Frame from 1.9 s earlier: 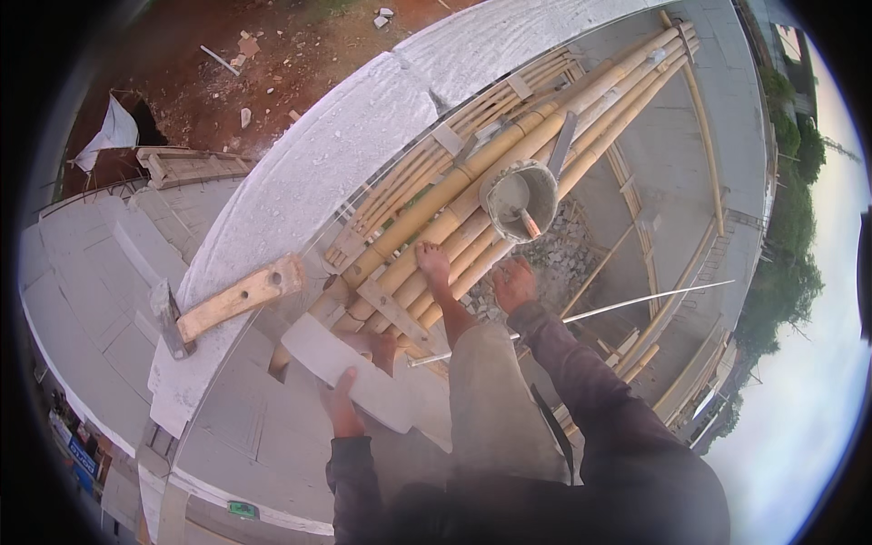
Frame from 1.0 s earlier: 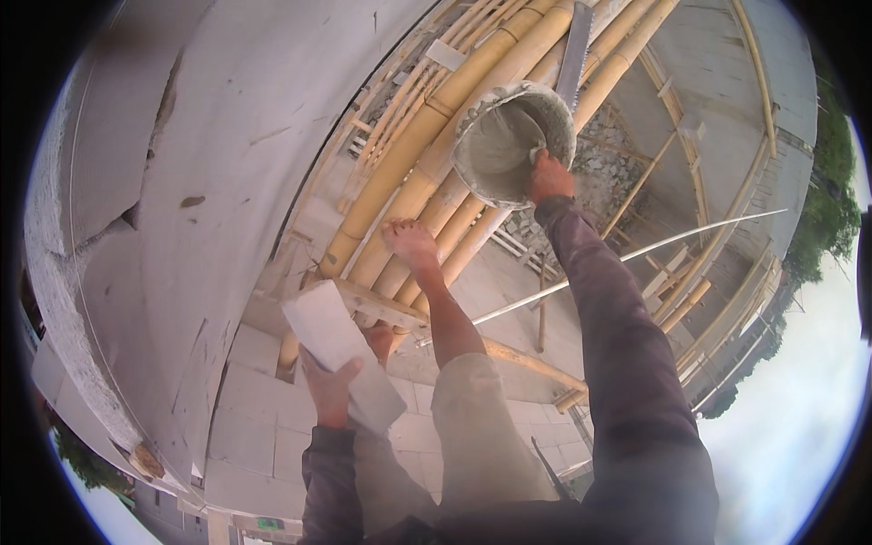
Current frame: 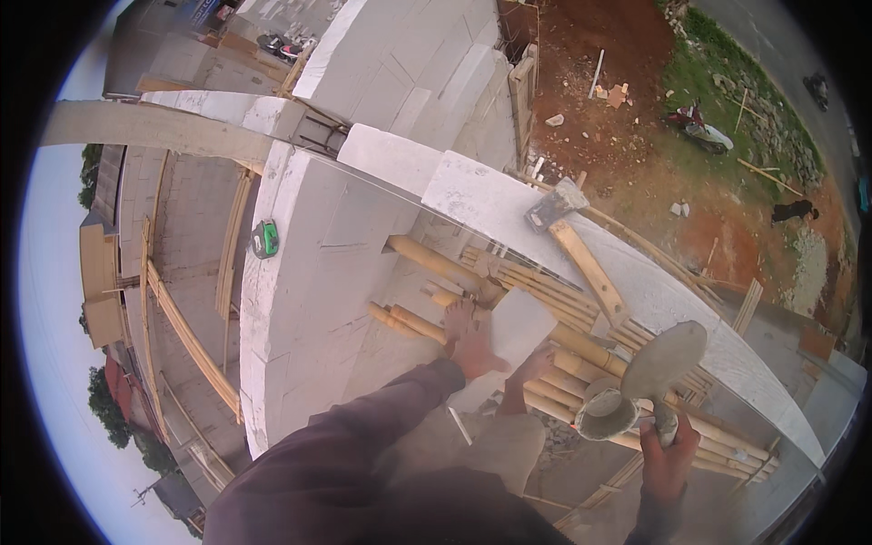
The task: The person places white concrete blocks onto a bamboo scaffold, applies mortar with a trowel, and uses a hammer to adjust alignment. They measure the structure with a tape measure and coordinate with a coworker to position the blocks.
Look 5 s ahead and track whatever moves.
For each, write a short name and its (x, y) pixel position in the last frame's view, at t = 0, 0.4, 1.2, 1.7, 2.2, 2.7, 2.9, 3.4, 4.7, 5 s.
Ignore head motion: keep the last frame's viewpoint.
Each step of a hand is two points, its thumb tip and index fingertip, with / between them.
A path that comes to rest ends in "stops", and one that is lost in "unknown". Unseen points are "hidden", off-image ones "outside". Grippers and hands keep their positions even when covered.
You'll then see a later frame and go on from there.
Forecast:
white concrete block: (507, 341) (411, 315) (389, 319) (383, 301) (431, 314) (485, 361) (496, 349) (514, 351) (414, 329) (404, 331)
round-bladed mortar trowel: (662, 371) (440, 135) (369, 127) (420, 152) (512, 317) (612, 421) (612, 415) (607, 420) (420, 153) (396, 133)
left hand: (505, 367)/(484, 310) (419, 327)/(381, 297) (397, 321)/(370, 305) (388, 300)/(376, 281) (422, 299)/(429, 297) (504, 343)/(496, 336) (506, 344)/(496, 335) (523, 351)/(515, 339) (408, 323)/(409, 314) (397, 326)/(399, 316)
right hand: (648, 429)/(656, 419) (472, 180)/(485, 168) (393, 169)/(399, 155) (437, 193)/(443, 172) (509, 381)/(529, 361) (591, 437)/(592, 439) (591, 420)/(589, 422) (582, 436)/(583, 438) (438, 161)/(450, 152) (409, 150)/(418, 144)

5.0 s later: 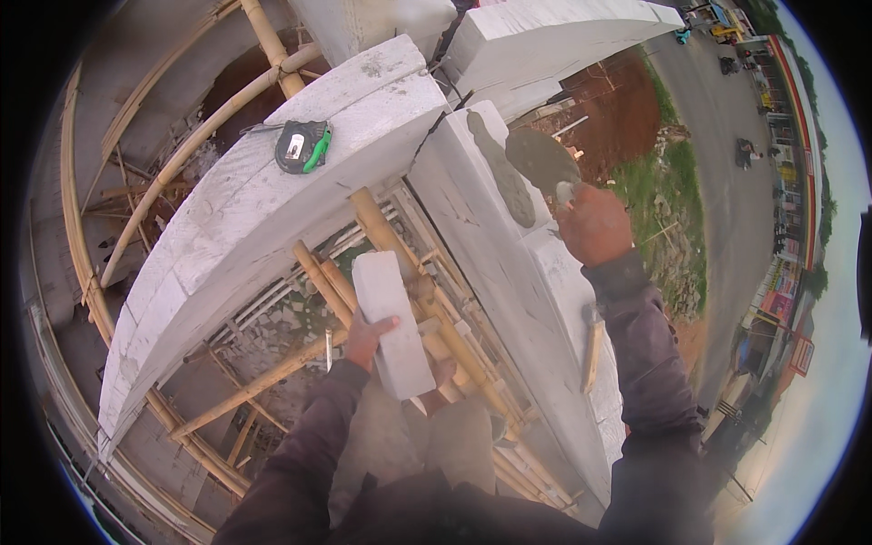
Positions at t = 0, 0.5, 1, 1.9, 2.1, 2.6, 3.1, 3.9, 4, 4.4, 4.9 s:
white concrete block: (392, 323) (398, 312) (426, 290) (474, 368) (482, 373) (491, 388) (491, 393) (569, 443) (606, 433) (662, 245) (527, 129)
round-bladed mortar trowel: (545, 165) (545, 165) (535, 365) (466, 440) (472, 425) (474, 443) (460, 438) hidden hidden hidden hidden
left hand: (395, 319)/(383, 300) (376, 296)/(392, 296) (393, 256)/(424, 261) (491, 355)/(473, 353) (500, 362)/(481, 358) (507, 382)/(493, 375) (506, 388)/(488, 382) (567, 455)/(555, 424) (605, 450)/(589, 412) (652, 258)/(639, 237) (457, 141)/(458, 142)
right hand: (567, 209)/(570, 205) (539, 238)/(554, 223) (518, 416)/(523, 406) (452, 445)/(446, 449) (459, 425)/(453, 427) (454, 445)/(453, 448) (443, 435)/(442, 441) (548, 493)/(585, 470) (578, 483)/(616, 457) (685, 292)/(689, 240) (554, 130)/(543, 123)

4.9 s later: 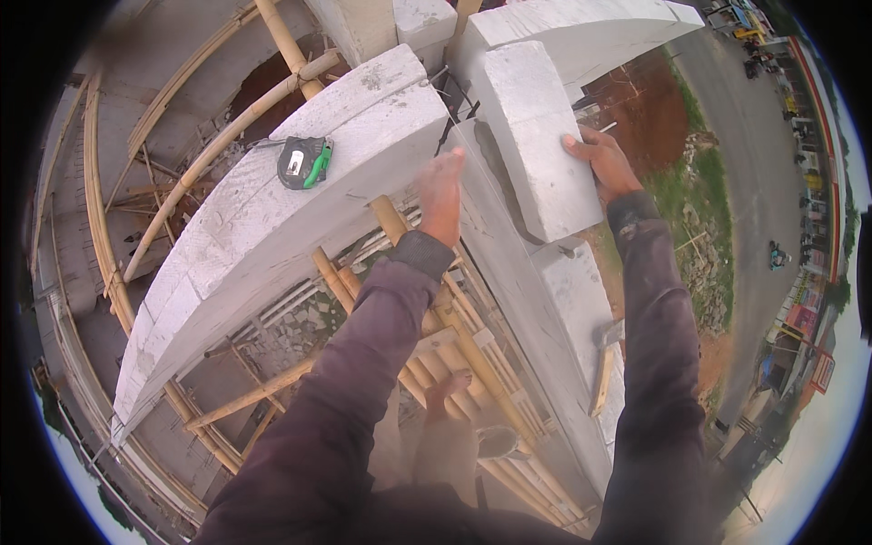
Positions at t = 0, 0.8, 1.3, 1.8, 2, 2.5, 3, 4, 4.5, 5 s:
white concrete block: (537, 139) (523, 171) (516, 165) (511, 166) (509, 165) (511, 166) (512, 166) (507, 165) (491, 160) (488, 156)
left hand: (462, 153)/(465, 154) (520, 183)/(511, 177) (515, 181)/(506, 178) (516, 174)/(510, 174) (518, 178)/(512, 169) (514, 201)/(514, 165) (520, 174)/(513, 173) (525, 176)/(515, 169) (519, 182)/(513, 178) (513, 191)/(508, 170)
right hand: (564, 140)/(555, 133) (543, 167)/(536, 165) (539, 167)/(534, 164) (536, 170)/(532, 167) (536, 170)/(532, 169) (539, 175)/(535, 173) (540, 177)/(537, 167) (535, 176)/(534, 172) (564, 231)/(564, 215) (562, 234)/(562, 213)

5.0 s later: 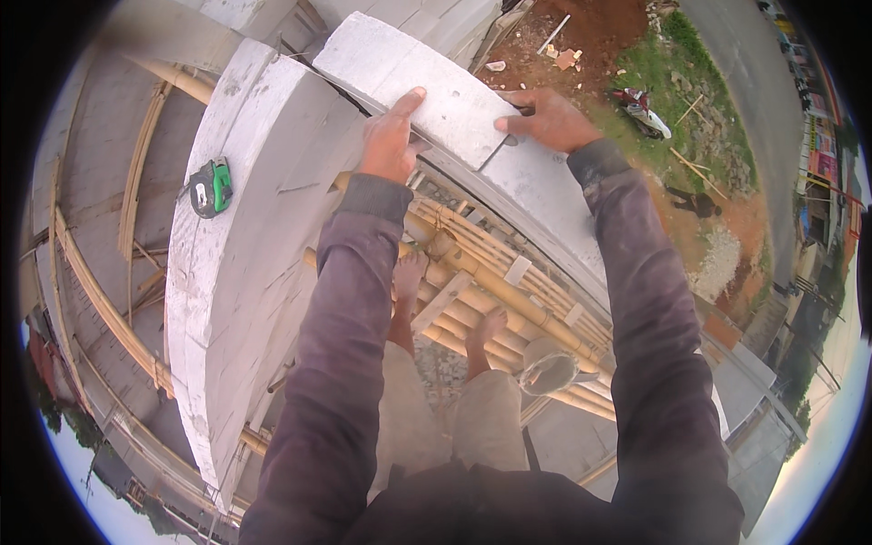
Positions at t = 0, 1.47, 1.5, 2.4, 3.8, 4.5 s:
round-bladed mortar trowel: hidden hidden hidden (593, 390) hidden (536, 364)
wooden-handled hatchet hammer: hidden (534, 162) (537, 164) (580, 255) (703, 369) (685, 369)
left hand: (423, 107)/(414, 89) (435, 98)/(435, 99) (435, 98)/(435, 98) (486, 247)/(480, 192) (649, 347)/(676, 331) (435, 311)/(445, 288)
right hand: (501, 127)/(497, 105) (543, 187)/(557, 167) (544, 193)/(560, 174) (544, 261)/(551, 261) (687, 352)/(688, 361) (522, 362)/(518, 368)

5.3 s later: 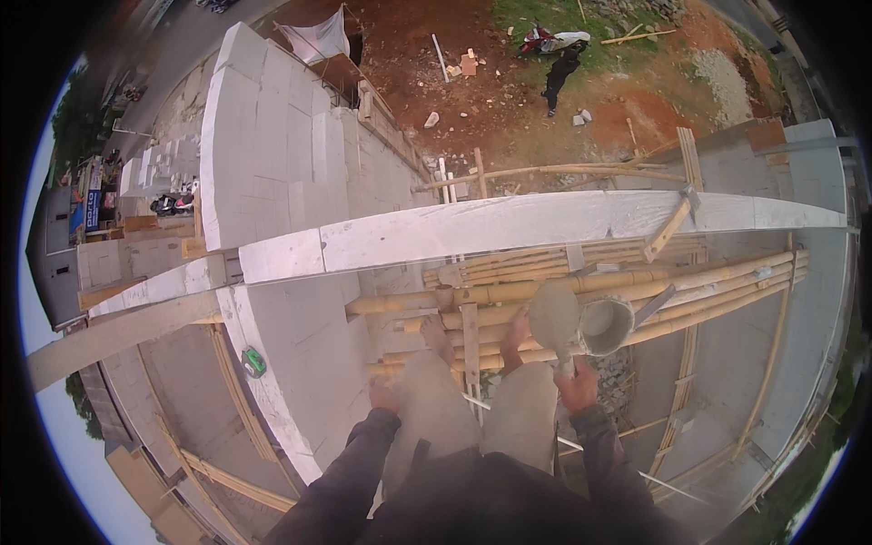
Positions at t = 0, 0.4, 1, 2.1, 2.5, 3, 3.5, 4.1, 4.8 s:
round-bladed mortar trowel: (556, 322) (348, 256) (340, 260) (351, 259) (543, 324) (607, 334) (594, 330) stops
left hand: (399, 384)/(391, 377) (386, 420)/(380, 418) (382, 428)/(377, 427) (378, 372)/(382, 371) (368, 416)/(363, 414) (367, 427)/(370, 427) (256, 317)/(249, 312) (268, 292)/(249, 291) (266, 290)/(246, 291)
right hand: (556, 371)/(564, 362) (378, 310)/(391, 298) (350, 301)/(363, 296) (376, 297)/(380, 301) (529, 359)/(530, 358) (606, 354)/(614, 350) (384, 320)/(392, 319) (243, 272)/(248, 264) (241, 260)/(245, 250)

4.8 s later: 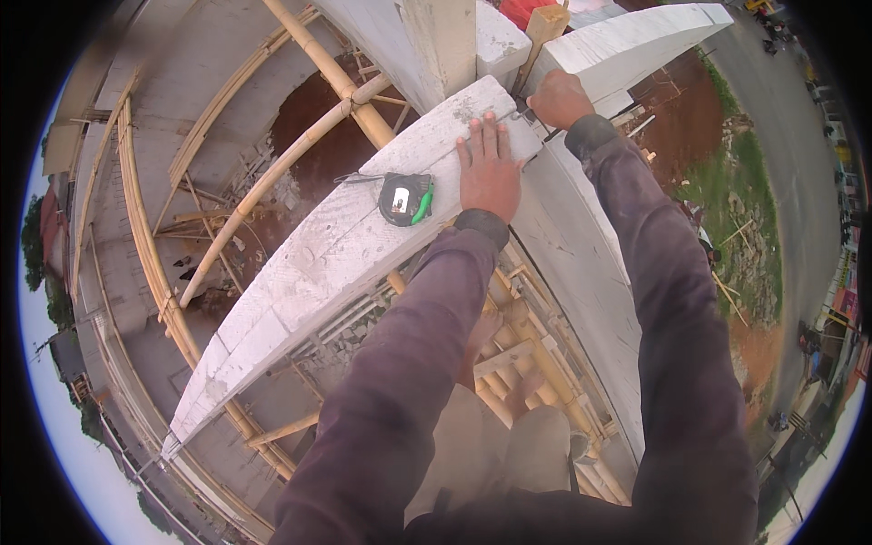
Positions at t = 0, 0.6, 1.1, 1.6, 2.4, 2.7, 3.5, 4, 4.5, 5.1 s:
green and black tape measure: (406, 199) (406, 199) (406, 199) (406, 199) (406, 199) (406, 199) (406, 199) (406, 199) (409, 191) (598, 455)
nail with guide string: (526, 113) (572, 291) (611, 371) (659, 453) (673, 497) (667, 493) (643, 456) (595, 447) hidden hidden
left hand: (519, 160)/(499, 123) (514, 202)/(511, 197) (612, 359)/(592, 374) (642, 447)/(627, 436) (548, 403)/(550, 381) (600, 460)/(614, 438) (326, 246)/(320, 240) (388, 228)/(370, 180) (410, 206)/(387, 160) (569, 420)/(564, 411)
right hand: (534, 97)/(545, 98) (580, 286)/(573, 296) (606, 387)/(603, 378) (668, 457)/(657, 448) (668, 498)/(668, 497) (670, 491)/(668, 489) (644, 447)/(642, 443) (594, 447)/(594, 444) (583, 441)/(581, 439) (542, 462)/(582, 397)

